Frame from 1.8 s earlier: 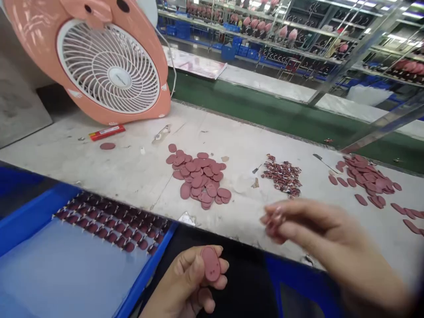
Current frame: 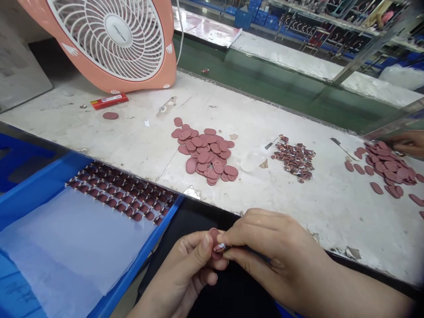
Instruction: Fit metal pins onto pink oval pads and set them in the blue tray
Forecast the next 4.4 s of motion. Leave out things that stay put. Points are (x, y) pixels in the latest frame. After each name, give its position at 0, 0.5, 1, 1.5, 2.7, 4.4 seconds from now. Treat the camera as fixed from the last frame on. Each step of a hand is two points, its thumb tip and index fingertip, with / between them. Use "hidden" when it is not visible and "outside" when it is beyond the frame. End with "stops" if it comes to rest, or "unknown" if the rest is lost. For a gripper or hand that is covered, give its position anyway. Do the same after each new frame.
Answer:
pink oval pad: (215, 240) (213, 240) (210, 238) (198, 229) (133, 222) hidden
metal pin with maroon tab: (221, 247) (217, 247) (213, 244) (198, 228) (131, 221) hidden
metal pin with maroon tab: hidden hidden hidden hidden (221, 82) (276, 93)
left hand: (219, 237)/(223, 245) (217, 235)/(221, 242) (210, 228)/(216, 238) (192, 219)/(205, 228) (130, 225)/(130, 225) (180, 162)/(180, 174)
right hand: (229, 250)/(221, 254) (227, 250)/(219, 253) (224, 252)/(212, 243) (219, 238)/(209, 221) (207, 241)/(205, 242) (272, 98)/(276, 91)

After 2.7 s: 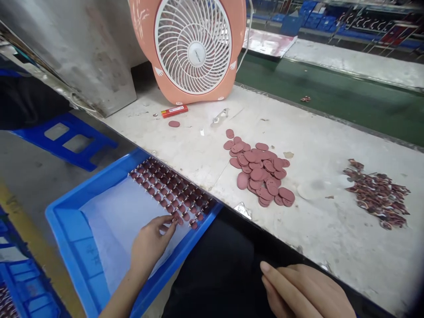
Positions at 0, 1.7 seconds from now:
metal pin with maroon tab: (305, 99) (348, 106)
left hand: (175, 221)/(174, 221) (244, 178)/(237, 188)
right hand: (267, 271)/(265, 272) (342, 111)/(349, 104)

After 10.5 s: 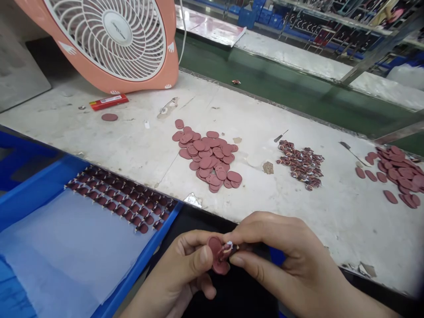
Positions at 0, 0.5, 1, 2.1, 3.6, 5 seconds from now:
pink oval pad: (218, 254) (218, 255) (215, 256) (212, 256) (198, 250) (146, 238)
metal pin with maroon tab: (227, 251) (226, 254) (220, 263) (218, 259) (200, 257) (146, 238)
left hand: (218, 246)/(225, 250) (218, 246)/(226, 248) (213, 246)/(223, 246) (211, 245)/(214, 252) (183, 244)/(203, 240) (142, 239)/(148, 239)
right hand: (234, 257)/(217, 245) (233, 257)/(214, 254) (227, 266)/(215, 270) (226, 261)/(214, 260) (206, 266)/(192, 256) unknown

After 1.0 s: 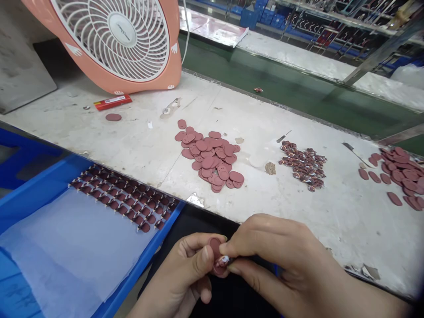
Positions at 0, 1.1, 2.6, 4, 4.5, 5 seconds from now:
pink oval pad: (217, 255) (215, 255) (201, 249) (148, 237) (146, 234) hidden
metal pin with maroon tab: (223, 261) (221, 258) (203, 256) (148, 237) (146, 234) hidden
left hand: (216, 245)/(226, 245) (214, 244)/(217, 251) (186, 243)/(206, 239) (144, 237)/(150, 238) (139, 231)/(140, 227) (209, 162)/(208, 163)
right hand: (230, 265)/(219, 269) (229, 260)/(217, 259) (209, 264)/(195, 254) unknown

